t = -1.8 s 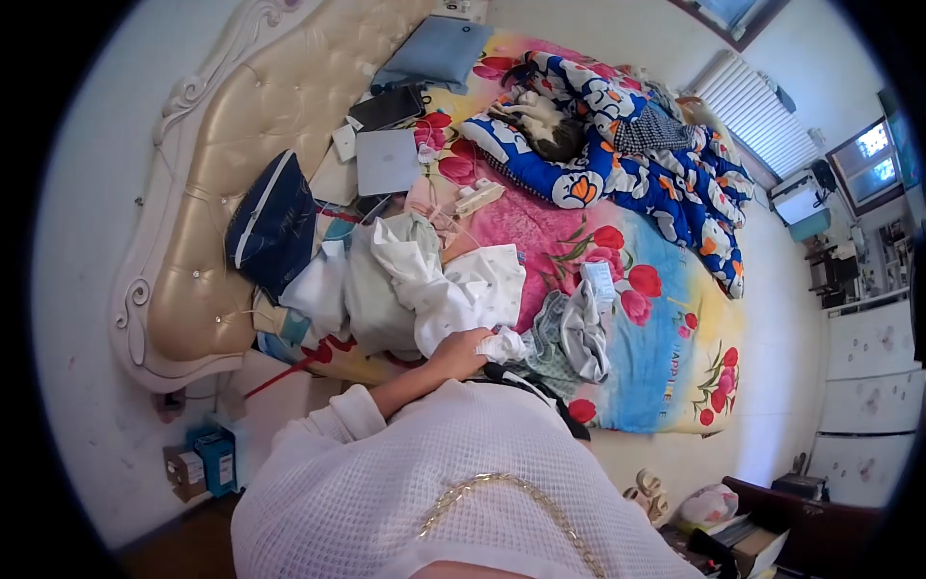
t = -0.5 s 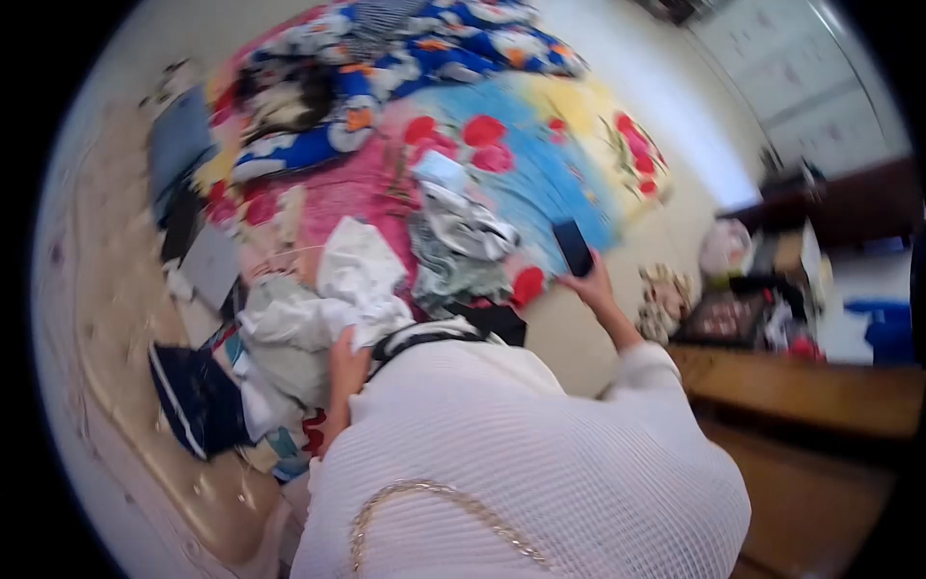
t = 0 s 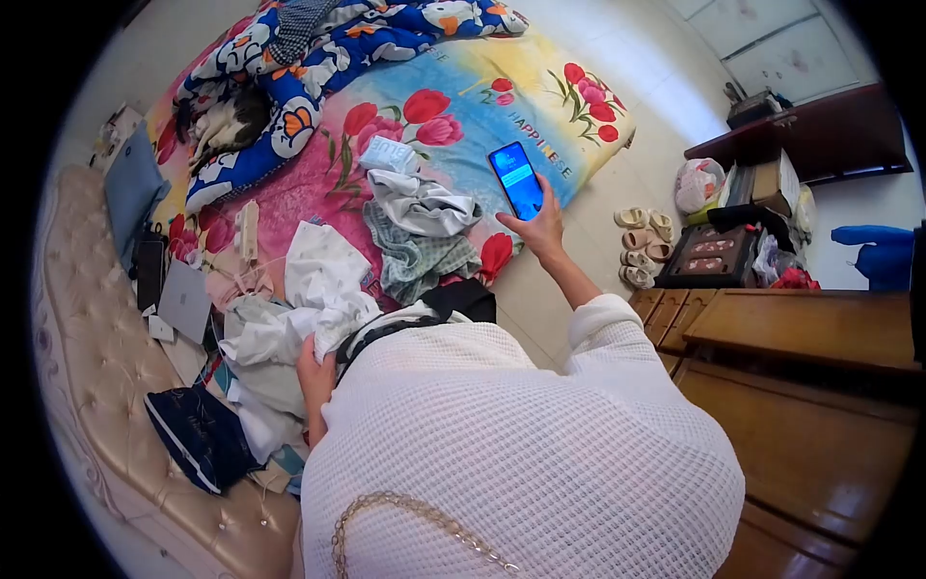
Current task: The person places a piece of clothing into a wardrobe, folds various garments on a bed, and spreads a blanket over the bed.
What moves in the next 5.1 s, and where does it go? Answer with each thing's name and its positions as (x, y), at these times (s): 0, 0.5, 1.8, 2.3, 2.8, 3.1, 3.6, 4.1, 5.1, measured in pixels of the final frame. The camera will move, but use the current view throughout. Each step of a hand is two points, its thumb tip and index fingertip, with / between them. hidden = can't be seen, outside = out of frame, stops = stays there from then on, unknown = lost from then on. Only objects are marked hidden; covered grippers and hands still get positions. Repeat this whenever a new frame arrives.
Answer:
smartphone: (517, 181) (513, 177) (514, 178) (521, 311) (492, 296) (503, 295) (518, 292) (532, 290) (523, 313)
white patterned pants: (311, 294) (309, 293) (311, 293) (294, 308) (274, 335) (275, 351) (273, 355) (276, 334) (298, 313)
right hand: (500, 216)/(540, 176) (497, 213)/(538, 170) (501, 215)/(537, 169) (543, 326)/(525, 296) (509, 314)/(484, 292) (485, 303)/(465, 282) (467, 301)/(469, 298) (560, 306)/(544, 287) (540, 317)/(534, 309)

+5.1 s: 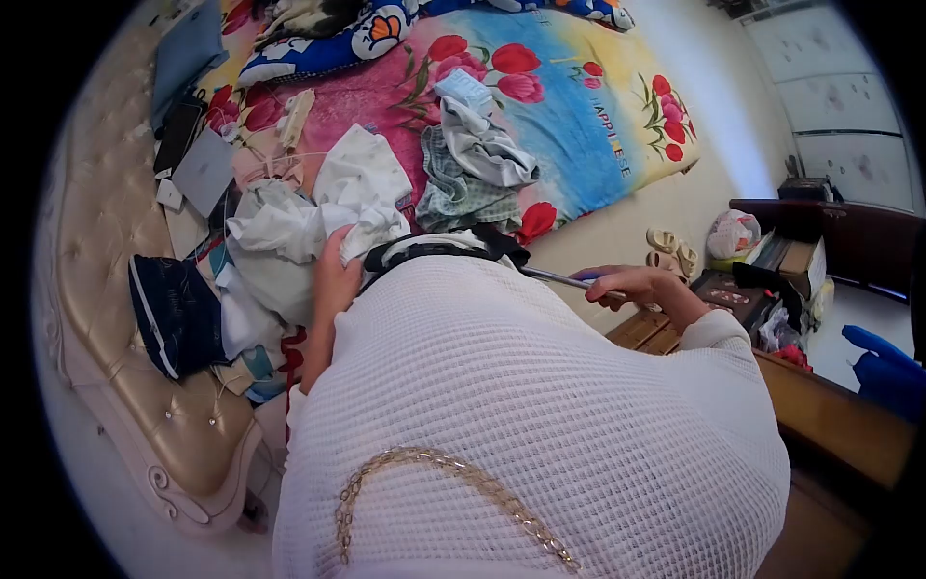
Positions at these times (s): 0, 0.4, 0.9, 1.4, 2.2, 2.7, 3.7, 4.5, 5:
white patterned pants: (336, 203) (336, 209) (287, 177) (267, 163) outside (161, 54) hidden outside outside
left hand: (354, 254)/(353, 226) (307, 186)/(305, 163) (247, 136)/(249, 109) (250, 70)/(261, 36) unknown
right hand: (586, 288)/(576, 281) (496, 220)/(502, 209) (517, 261)/(509, 249) (413, 154)/(401, 108) unknown

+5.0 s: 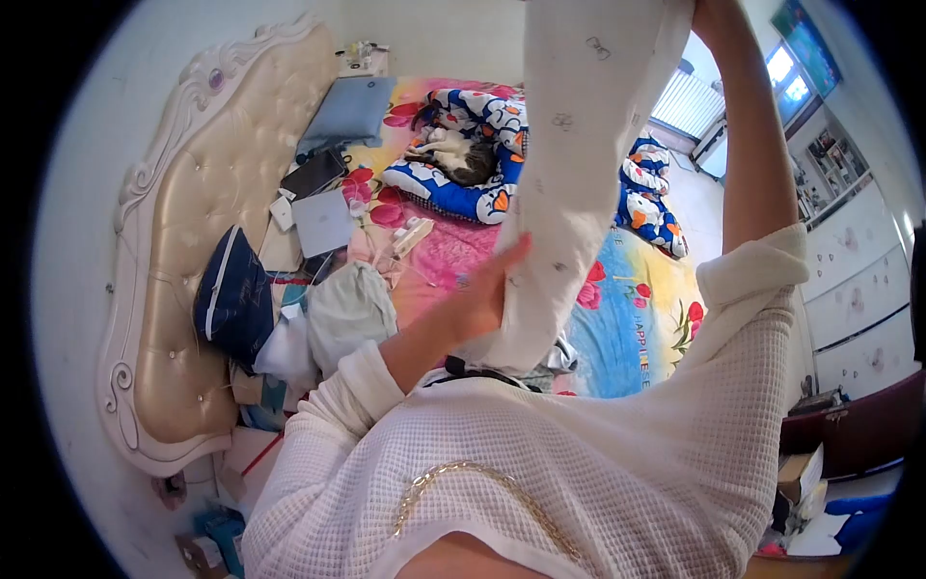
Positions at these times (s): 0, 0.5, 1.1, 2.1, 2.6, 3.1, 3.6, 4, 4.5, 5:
white patterned pants: (572, 174) (540, 168) (475, 263) (466, 274) (450, 306) (449, 320) (446, 318) (440, 312) (440, 303) (449, 321)
left hand: (525, 236)/(554, 245) (413, 145)/(417, 141) (431, 171)/(436, 152) (410, 312)/(405, 300) (410, 347)/(409, 348) (404, 366)/(401, 367) (400, 372)/(397, 378) (401, 376)/(399, 378) (403, 377)/(401, 380) (407, 370)/(404, 372)
right hand: outside (791, 56)/(781, 26) (551, 246)/(543, 241) (516, 323)/(500, 321) (487, 345)/(484, 352) (490, 331)/(498, 324) (465, 274)/(464, 264) (442, 252)/(439, 246) (471, 277)/(467, 265) (482, 306)/(498, 301)

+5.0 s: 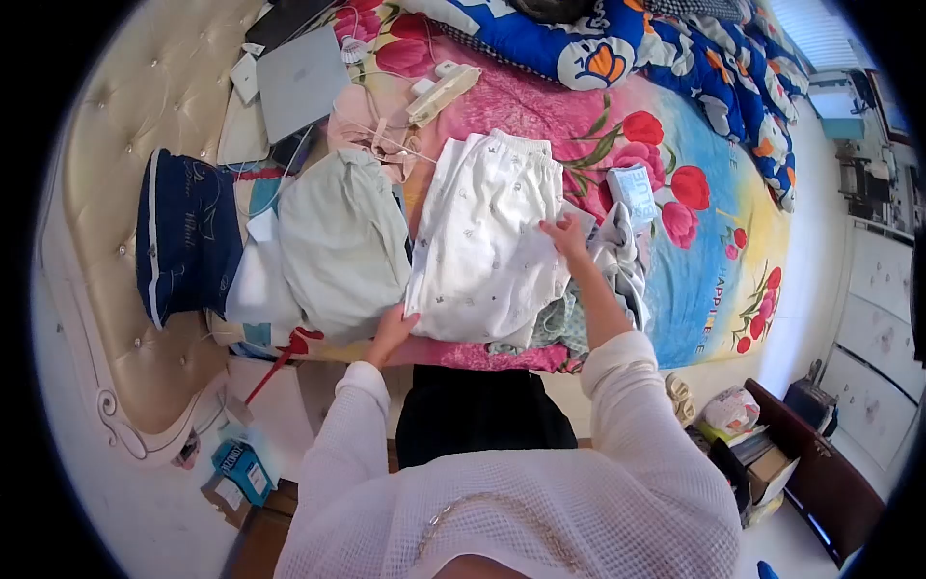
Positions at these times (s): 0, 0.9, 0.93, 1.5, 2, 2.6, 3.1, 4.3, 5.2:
white patterned pants: (489, 239) (605, 274) (623, 271) hidden hidden (797, 480) (710, 434) (682, 497) (660, 490)
left hand: (421, 312)/(418, 309) (523, 259)/(524, 238) (526, 248)/(527, 225) unknown
right hand: (542, 222)/(565, 211) (662, 280)/(648, 250) (701, 278)/(683, 248) unknown

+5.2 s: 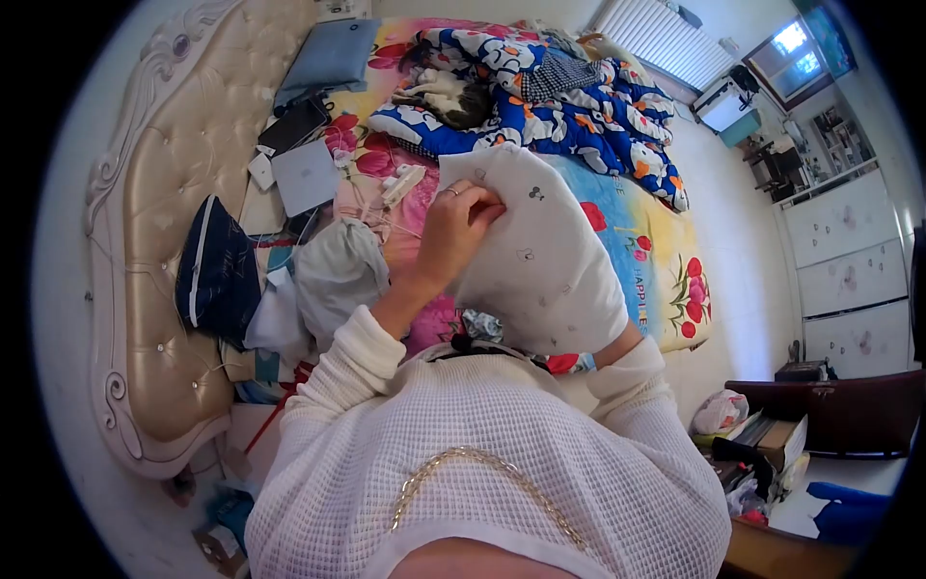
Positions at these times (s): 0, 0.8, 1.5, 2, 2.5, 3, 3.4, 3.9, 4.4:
white patterned pants: (538, 253) (536, 264) (515, 260) (502, 230) (468, 241) (460, 202) (473, 196) (450, 299) (468, 237)
left hand: (498, 210)/(492, 199) (487, 222)/(484, 215) (413, 181)/(423, 182) (401, 186)/(417, 190) (393, 174)/(411, 182) (372, 137)/(380, 144) (388, 195)/(372, 175) (412, 360)/(412, 365) (357, 205)/(352, 187)
right hand: (550, 211)/(532, 203) (558, 222)/(538, 214) (558, 207)/(537, 202) (556, 189)/(534, 189) (554, 204)/(528, 202) (566, 145)/(554, 150) (576, 187)/(565, 188) (501, 349)/(505, 356) (584, 216)/(571, 210)

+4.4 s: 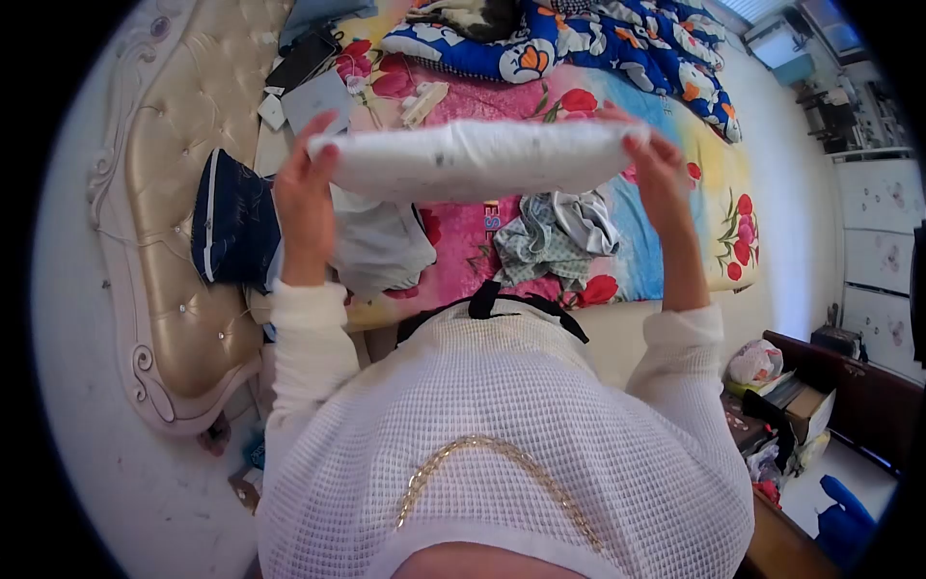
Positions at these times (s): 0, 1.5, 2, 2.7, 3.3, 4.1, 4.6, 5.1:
white patterned pants: (475, 159) (463, 208) (328, 212) (372, 204) stops
green checked shorts: (535, 246) (535, 246) (535, 246) (529, 226) (589, 185) (500, 116) (491, 105) (477, 101)
left hand: (332, 138)/(328, 117) (469, 239)/(464, 237) (317, 237)/(315, 242) (475, 225)/(488, 199) (543, 149)/(538, 133) (446, 63)/(447, 73) (365, 44)/(371, 34) (360, 59)/(357, 65)
right hand: (623, 134)/(606, 126) (486, 205)/(482, 192) (361, 226)/(359, 206) (554, 248)/(555, 239) (663, 142)/(657, 130) (587, 25)/(552, 4) (616, 42)/(609, 41) (605, 33)/(576, 13)

